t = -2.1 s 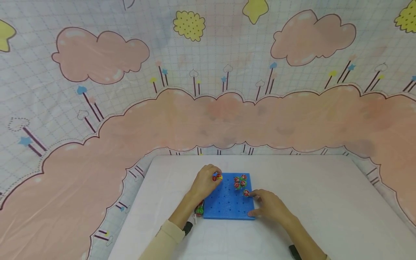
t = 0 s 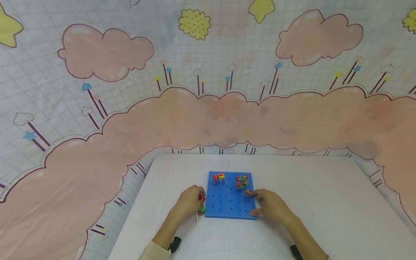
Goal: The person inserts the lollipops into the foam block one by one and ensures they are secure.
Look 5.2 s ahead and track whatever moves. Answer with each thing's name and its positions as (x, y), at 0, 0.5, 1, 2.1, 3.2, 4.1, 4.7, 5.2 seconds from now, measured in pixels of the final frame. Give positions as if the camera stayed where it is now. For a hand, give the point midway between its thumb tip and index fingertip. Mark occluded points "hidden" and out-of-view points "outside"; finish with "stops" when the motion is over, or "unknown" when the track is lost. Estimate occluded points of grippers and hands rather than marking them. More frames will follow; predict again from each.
red-wrapped lollipop: (202, 198) (201, 196) (198, 191) (198, 188) (209, 183) (217, 182) stops
left hand: (199, 199) (199, 198) (195, 194) (197, 189) (207, 183) (215, 182) stops

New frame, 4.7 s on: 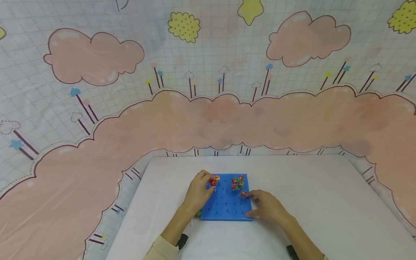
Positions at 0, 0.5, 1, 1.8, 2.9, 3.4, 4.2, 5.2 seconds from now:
green-wrapped lollipop: (198, 214) (198, 214) (198, 214) (198, 214) (197, 212) (197, 212) (195, 209) (195, 201)
left hand: (211, 184) (212, 185) (213, 186) (210, 186) (194, 210) (194, 214) (191, 210) (193, 202)

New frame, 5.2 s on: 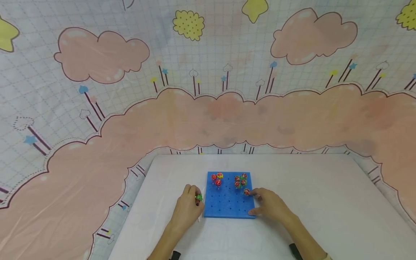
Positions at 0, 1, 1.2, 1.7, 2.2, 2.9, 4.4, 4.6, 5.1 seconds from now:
green-wrapped lollipop: (198, 198) (199, 189) (199, 188) (199, 186) (202, 186) (210, 186) (211, 190) stops
left hand: (196, 199) (195, 189) (196, 189) (197, 187) (201, 187) (208, 187) stops

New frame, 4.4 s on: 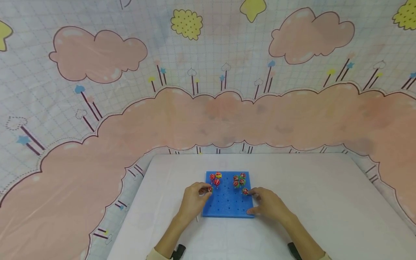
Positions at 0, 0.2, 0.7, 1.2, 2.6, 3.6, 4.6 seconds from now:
purple-wrapped lollipop: hidden hidden hidden (196, 206) (194, 199) (192, 196) (206, 192)
left hand: (207, 190) (208, 190) (205, 190) (194, 195) (192, 201) (191, 196) (204, 193)

